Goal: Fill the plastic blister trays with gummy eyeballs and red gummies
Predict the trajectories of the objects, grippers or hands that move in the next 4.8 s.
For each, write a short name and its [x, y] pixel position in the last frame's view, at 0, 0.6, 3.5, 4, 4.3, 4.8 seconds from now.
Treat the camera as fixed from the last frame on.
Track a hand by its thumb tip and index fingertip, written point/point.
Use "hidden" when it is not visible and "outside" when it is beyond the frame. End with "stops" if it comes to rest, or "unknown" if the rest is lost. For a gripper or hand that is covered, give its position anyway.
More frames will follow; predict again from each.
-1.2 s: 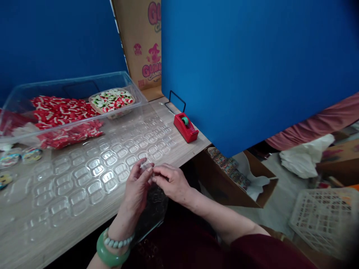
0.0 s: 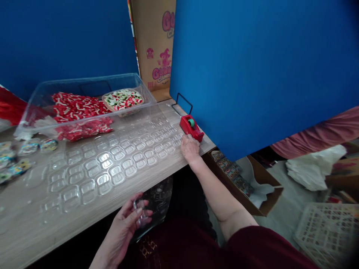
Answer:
handful of mixed gummies: hidden hidden [112, 91] [71, 179] [38, 207] [31, 213]
red gummy: hidden hidden hidden hidden [16, 226] outside
left hand: [143, 206]/[142, 194] [151, 208]/[149, 196] [100, 127]/[114, 127] [79, 165]/[73, 164] [48, 187]/[35, 190] [27, 197]/[12, 202]
right hand: [183, 140]/[182, 140] [182, 141]/[180, 140] [103, 86]/[102, 84] [73, 176]/[68, 180] [32, 207]/[28, 212] outside

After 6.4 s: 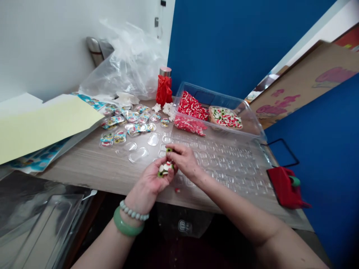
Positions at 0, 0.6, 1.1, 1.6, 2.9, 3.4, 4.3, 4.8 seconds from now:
handful of mixed gummies: [164, 170] [161, 161] [152, 156] [152, 155] [148, 141] [150, 167] [156, 171] [152, 164]
red gummy: [178, 191] [178, 191] [178, 191] [178, 191] [178, 191] [181, 189] [172, 139] [171, 130]
green gummy eyeball: [169, 150] [173, 141] [165, 130] [165, 130] hidden [165, 132] stops
left hand: [168, 156]/[169, 154] [163, 152]/[164, 152] [154, 148]/[155, 148] [155, 147]/[155, 147] [151, 135]/[152, 134] [154, 156]/[155, 156] [160, 162]/[159, 157] [157, 154]/[157, 153]
right hand: [167, 153]/[162, 149] [172, 145]/[168, 139] [168, 133]/[164, 133] [169, 133]/[165, 133] [169, 134]/[166, 135] [185, 196]/[180, 197] [173, 140]/[172, 141] [173, 131]/[172, 131]

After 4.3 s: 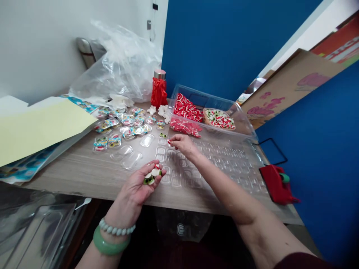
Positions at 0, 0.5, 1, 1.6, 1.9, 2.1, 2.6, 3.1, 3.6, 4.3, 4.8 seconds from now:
handful of mixed gummies: [153, 175] [150, 169] [149, 169] [160, 173] [163, 169] [158, 168] [154, 165] [164, 167] [164, 167] [162, 165] [162, 164]
red gummy: [169, 142] [168, 133] hidden hidden hidden hidden hidden hidden hidden hidden hidden
red and white gummy: hidden hidden hidden [164, 156] [167, 137] [166, 137] [164, 139] stops
red and white gummy: hidden hidden hidden hidden hidden hidden [157, 156] [167, 152] [176, 149] [171, 143] [172, 145]
left hand: [157, 166]/[157, 161] [154, 158]/[154, 157] [153, 158]/[153, 157] [165, 162]/[165, 159] [167, 159]/[167, 158] [163, 157]/[162, 156] [157, 154]/[158, 154] [171, 156]/[169, 153] [169, 156]/[168, 155] [164, 156]/[166, 154] [166, 154]/[166, 151]
right hand: [169, 143]/[169, 144] [170, 134]/[169, 134] [169, 134]/[165, 135] [165, 159]/[158, 157] [169, 143]/[164, 141] [166, 137]/[163, 136] [162, 142]/[159, 144] [167, 151]/[170, 154] [176, 149]/[177, 147] [175, 145]/[170, 145] [169, 155]/[167, 158]

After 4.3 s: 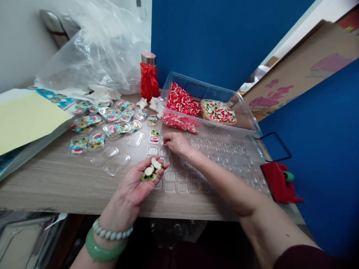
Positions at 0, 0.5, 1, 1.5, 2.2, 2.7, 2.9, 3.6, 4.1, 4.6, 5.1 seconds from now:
handful of mixed gummies: [151, 170] [151, 170] [157, 169] [152, 165] [153, 167] [148, 169] [147, 170] [163, 175] [161, 169] stops
green gummy eyeball: hidden [154, 160] [169, 146] [168, 136] stops
green gummy eyeball: hidden hidden hidden hidden [158, 157] [164, 135] stops
left hand: [154, 160]/[157, 157] [156, 157]/[156, 154] [162, 160]/[161, 155] [155, 154]/[155, 152] [158, 154]/[159, 152] [153, 156]/[153, 155] [153, 156]/[153, 156] [168, 160]/[168, 160] [165, 155]/[166, 154] [169, 158]/[170, 157] [168, 157]/[168, 157]
right hand: [168, 144]/[163, 144] [160, 159]/[157, 162] [172, 144]/[167, 144] [172, 135]/[167, 134] [163, 155]/[164, 157] [165, 134]/[163, 136] [166, 132]/[164, 135] [183, 138]/[180, 137] [173, 149]/[169, 148] [178, 142]/[176, 143] [174, 140]/[173, 141]

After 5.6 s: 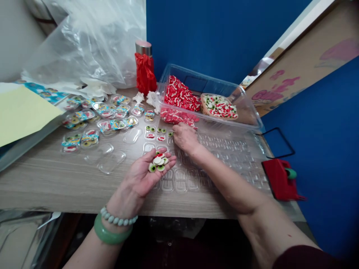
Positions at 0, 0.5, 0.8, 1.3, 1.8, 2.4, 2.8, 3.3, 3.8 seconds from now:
handful of mixed gummies: [158, 163] [160, 171] [166, 170] [162, 169] [163, 169] [172, 166] [171, 166] [177, 167] [176, 170]
red and white gummy: hidden hidden [167, 159] [177, 139] [173, 143] stops
green gummy eyeball: hidden hidden hidden hidden [170, 157] [184, 131] [182, 134] stops
left hand: [156, 151]/[164, 149] [169, 155]/[169, 150] [166, 155]/[172, 151] [163, 157]/[167, 156] [168, 156]/[169, 151] [175, 155]/[178, 151] [173, 155]/[176, 151] [181, 153]/[183, 151] [181, 158]/[182, 154]
right hand: [176, 133]/[172, 134] [166, 163]/[160, 164] [172, 160]/[165, 160] [180, 139]/[177, 141] [172, 155]/[166, 156] [186, 133]/[182, 132] [186, 135]/[180, 132] [183, 157]/[178, 158] [182, 158]/[179, 158]

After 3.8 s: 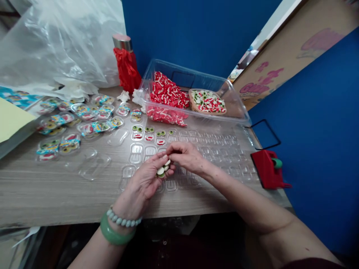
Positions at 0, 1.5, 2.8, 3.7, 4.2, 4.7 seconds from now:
handful of mixed gummies: [163, 170] [157, 169] [140, 208] [153, 190] [155, 182] [153, 172]
red and white gummy: [168, 157] [177, 138] [170, 139] stops
green gummy eyeball: hidden hidden [153, 186] [175, 130] [172, 131] [172, 131]
left hand: [168, 157]/[169, 153] [166, 157]/[166, 158] [152, 195]/[151, 185] [163, 172]/[164, 176] [164, 166]/[164, 169] [150, 159]/[160, 159]
right hand: [169, 157]/[165, 157] [180, 140]/[176, 142] [159, 187]/[158, 191] [177, 131]/[173, 131] [175, 132]/[172, 132] [174, 133]/[168, 132]

